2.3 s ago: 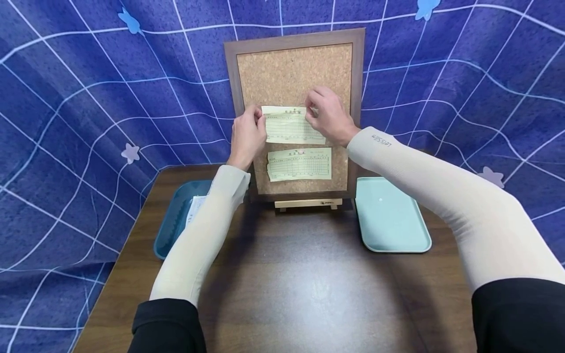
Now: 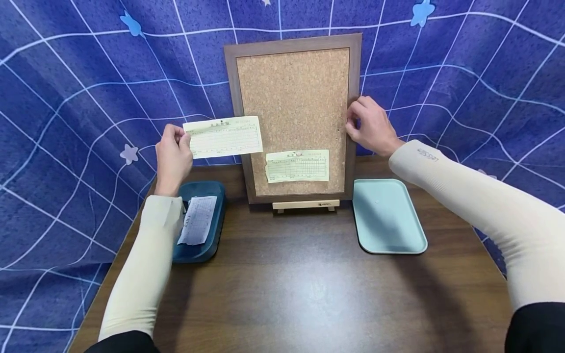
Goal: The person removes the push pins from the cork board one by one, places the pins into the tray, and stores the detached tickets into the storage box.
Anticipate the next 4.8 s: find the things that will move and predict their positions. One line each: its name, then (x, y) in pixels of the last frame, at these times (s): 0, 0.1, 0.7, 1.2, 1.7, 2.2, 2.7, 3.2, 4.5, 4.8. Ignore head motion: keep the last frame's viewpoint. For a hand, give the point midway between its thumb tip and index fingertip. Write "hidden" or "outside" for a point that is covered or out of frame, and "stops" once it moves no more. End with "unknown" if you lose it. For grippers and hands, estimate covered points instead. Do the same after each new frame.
pale green paper ticket: (224, 137) (221, 139) (204, 152) (188, 162) (187, 178) (191, 197) (194, 207) (206, 209) (202, 215) (203, 215)
small push pin: hidden hidden hidden hidden hidden hidden hidden (375, 181) (368, 201) (370, 201)
left hand: (178, 134) (175, 136) (153, 149) (137, 163) (134, 180) (141, 198) (151, 213) (170, 222) (174, 227) (176, 221)
right hand: (346, 120) (348, 120) (359, 124) (365, 137) (366, 145) (368, 159) (368, 170) (368, 182) (365, 200) (365, 201)

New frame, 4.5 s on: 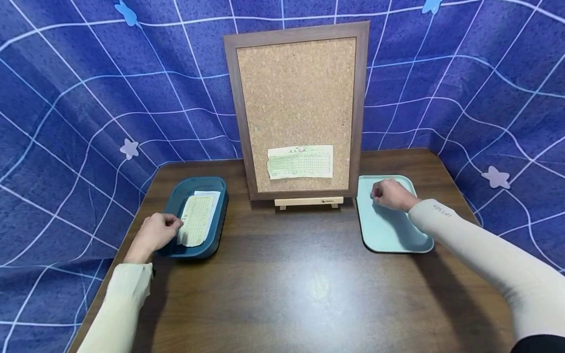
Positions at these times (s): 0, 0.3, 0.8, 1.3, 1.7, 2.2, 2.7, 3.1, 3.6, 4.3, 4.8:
left hand: (175, 224) (177, 219) (191, 200) (211, 190) (222, 184) (234, 179) (245, 175) (250, 172) (258, 166) (265, 162) (264, 162)
right hand: (369, 198) (369, 199) (366, 183) (365, 173) (356, 167) (350, 164) (341, 160) (335, 159) (319, 156) (300, 150) (296, 152)

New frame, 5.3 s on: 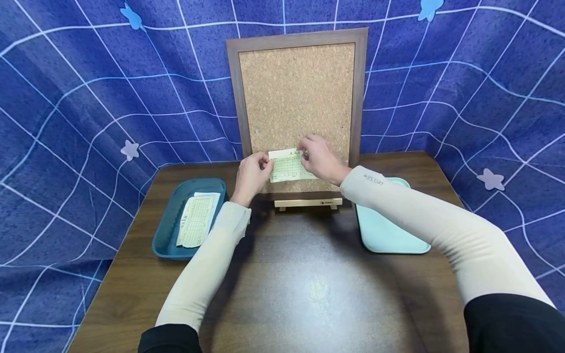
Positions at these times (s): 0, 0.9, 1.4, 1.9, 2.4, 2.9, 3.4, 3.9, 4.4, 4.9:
pale green paper ticket: (296, 165) (295, 165) (293, 166) (294, 166) (294, 166) (294, 165) (288, 160) (281, 160) (271, 166) (258, 168)
left hand: (264, 163) (265, 164) (265, 164) (265, 164) (265, 164) (264, 162) (254, 159) (243, 158) (232, 162) (218, 163)
right hand: (295, 153) (295, 155) (295, 156) (295, 155) (295, 155) (296, 158) (302, 154) (317, 150) (325, 151) (334, 153)

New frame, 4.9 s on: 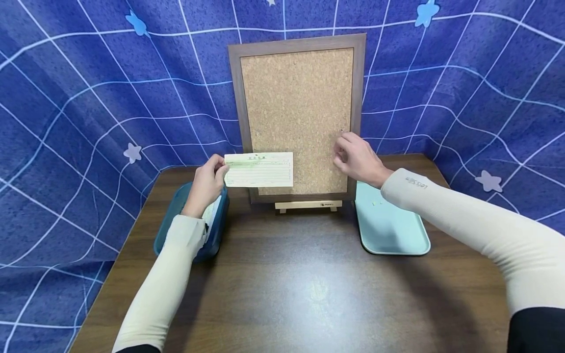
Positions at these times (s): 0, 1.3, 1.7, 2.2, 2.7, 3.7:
pale green paper ticket: (259, 170) (205, 184) (179, 192) (174, 204) (178, 212) (201, 218)
small push pin: hidden hidden hidden hidden (377, 189) (370, 207)
left hand: (220, 165) (163, 185) (137, 196) (134, 205) (147, 213) (183, 224)
right hand: (333, 155) (369, 161) (374, 163) (375, 176) (372, 188) (366, 206)

